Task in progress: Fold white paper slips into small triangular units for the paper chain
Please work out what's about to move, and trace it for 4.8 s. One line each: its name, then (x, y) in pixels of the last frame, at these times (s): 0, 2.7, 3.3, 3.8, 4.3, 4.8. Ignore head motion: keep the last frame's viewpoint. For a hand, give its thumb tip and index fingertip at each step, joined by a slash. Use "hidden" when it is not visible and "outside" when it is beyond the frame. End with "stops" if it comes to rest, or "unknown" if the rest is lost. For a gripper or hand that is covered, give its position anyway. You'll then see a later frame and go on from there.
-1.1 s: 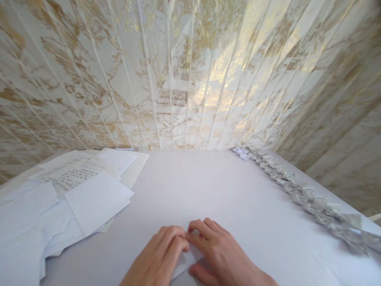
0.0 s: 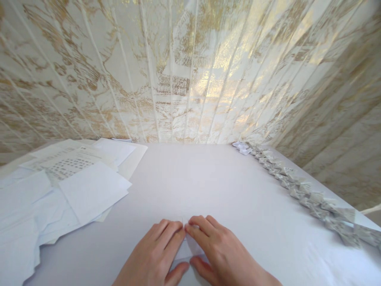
folded white paper slip: (185, 251) (178, 235) (190, 242) (192, 223) (187, 219) (188, 215)
left hand: (182, 255)/(189, 233) (171, 235)/(173, 224) (173, 241)/(194, 224) (189, 213)/(188, 217) (174, 228)/(182, 227) (178, 215)/(175, 220)
right hand: (197, 257)/(183, 237) (183, 240)/(187, 228) (210, 240)/(197, 227) (184, 235)/(188, 228) (202, 222)/(197, 227) (198, 217)/(201, 222)

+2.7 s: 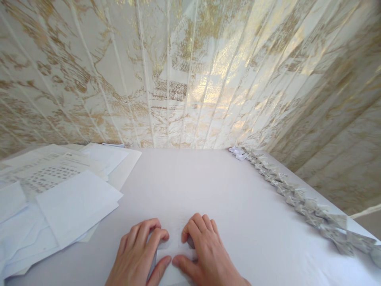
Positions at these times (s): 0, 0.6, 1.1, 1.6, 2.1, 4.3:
folded white paper slip: (173, 253) (187, 262) (189, 241) (183, 234) (184, 229) (185, 235)
left hand: (166, 253)/(168, 241) (167, 261)/(191, 240) (186, 232)/(185, 234) (169, 244)/(177, 244) (174, 230)/(170, 235) (172, 234)/(181, 231)
right hand: (178, 258)/(183, 244) (208, 257)/(194, 243) (181, 256)/(185, 246) (199, 236)/(194, 243) (195, 230)/(199, 236) (201, 242)/(185, 230)

